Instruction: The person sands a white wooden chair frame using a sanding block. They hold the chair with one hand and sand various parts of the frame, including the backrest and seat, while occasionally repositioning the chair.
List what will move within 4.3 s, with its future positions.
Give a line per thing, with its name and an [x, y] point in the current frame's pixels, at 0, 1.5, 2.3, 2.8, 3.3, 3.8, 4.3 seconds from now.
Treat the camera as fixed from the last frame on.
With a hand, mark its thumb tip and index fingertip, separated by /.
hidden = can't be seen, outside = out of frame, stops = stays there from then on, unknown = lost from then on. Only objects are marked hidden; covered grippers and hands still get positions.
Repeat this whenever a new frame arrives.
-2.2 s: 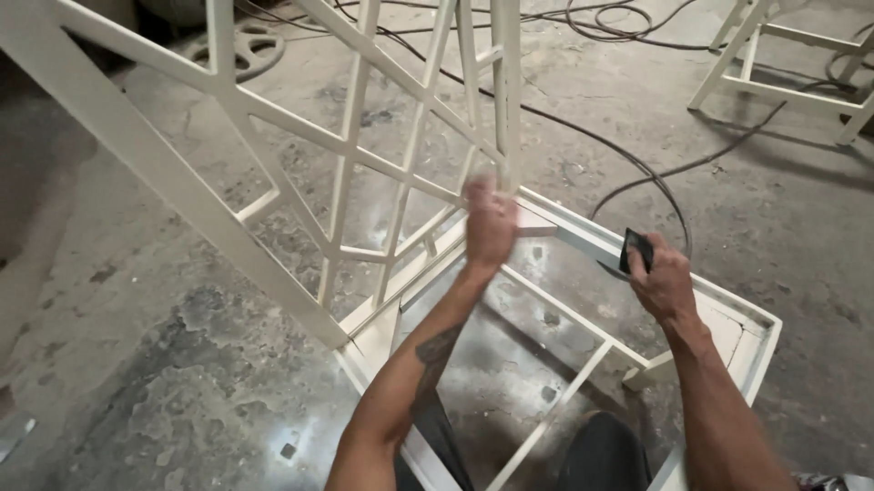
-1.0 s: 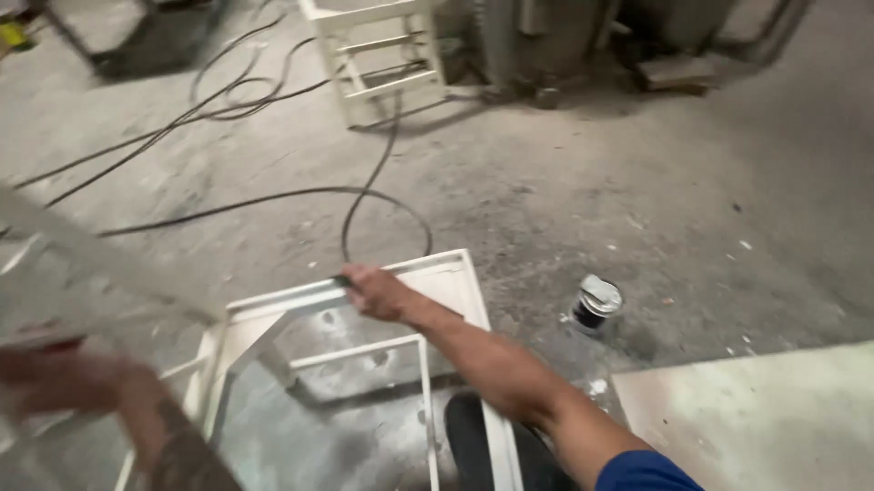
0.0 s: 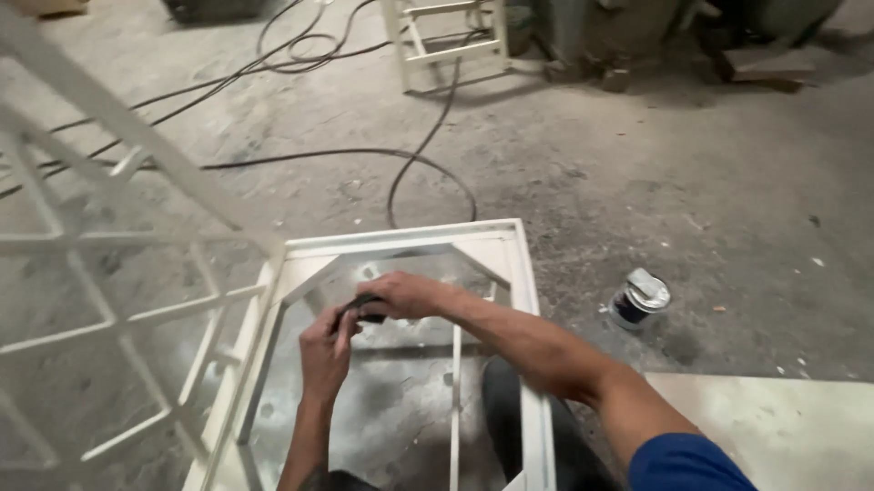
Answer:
black sanding block: [366, 308] [358, 289] [280, 267] [16, 263] [24, 267] [16, 252] [1, 268]
left hand: [352, 310]/[356, 309] [343, 307]/[343, 306] [311, 313]/[300, 308] [323, 317]/[322, 326] [322, 321]/[320, 336] [316, 331]/[315, 339] [322, 327]/[320, 333]
right hand: [360, 312]/[353, 299] [345, 308]/[347, 271] [276, 279]/[278, 257] [9, 281]/outside [37, 279]/[18, 269] [25, 272]/[18, 272] [40, 296]/outside

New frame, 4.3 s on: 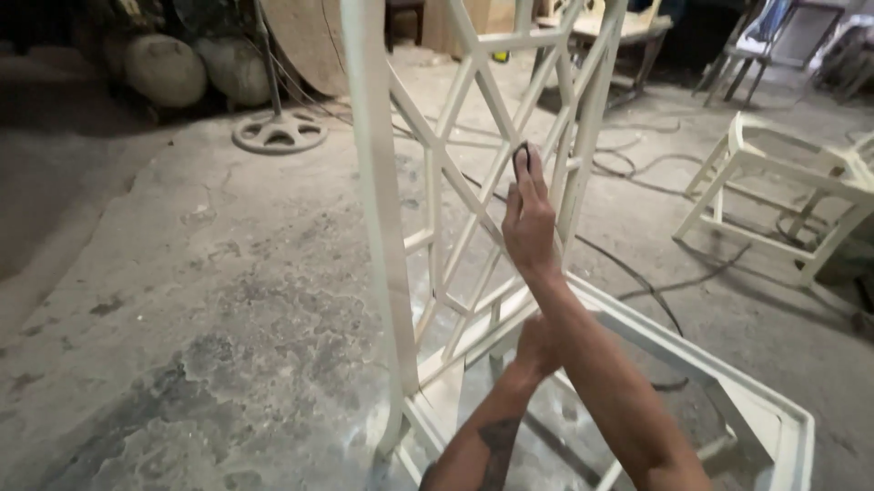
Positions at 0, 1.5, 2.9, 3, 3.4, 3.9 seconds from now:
black sanding block: [522, 161] [518, 167] [544, 134] [558, 137] [543, 140] [545, 137]
left hand: [575, 329]/[564, 333] [578, 332]/[573, 335] [579, 330]/[587, 317] stops
right hand: [515, 185]/[518, 152] [518, 189]/[516, 160] [526, 138]/[544, 130] [539, 128]/[555, 139] [524, 140]/[543, 139] [517, 123]/[530, 141]

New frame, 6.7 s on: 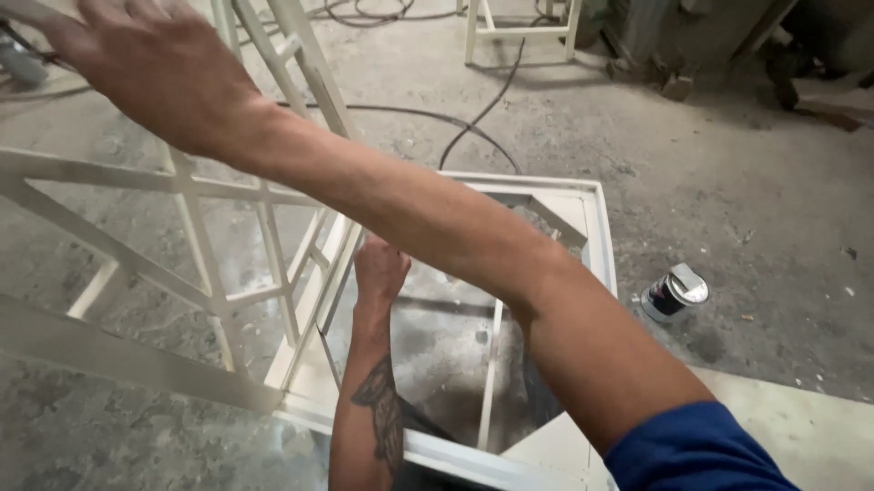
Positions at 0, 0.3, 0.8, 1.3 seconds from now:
left hand: [396, 248]/[394, 258] [397, 247]/[393, 257] [397, 246]/[393, 237] [372, 249]/[366, 221]
right hand: [108, 35]/[49, 7] [117, 28]/[74, 27] [79, 84]/[92, 67] [423, 241]/[420, 239]

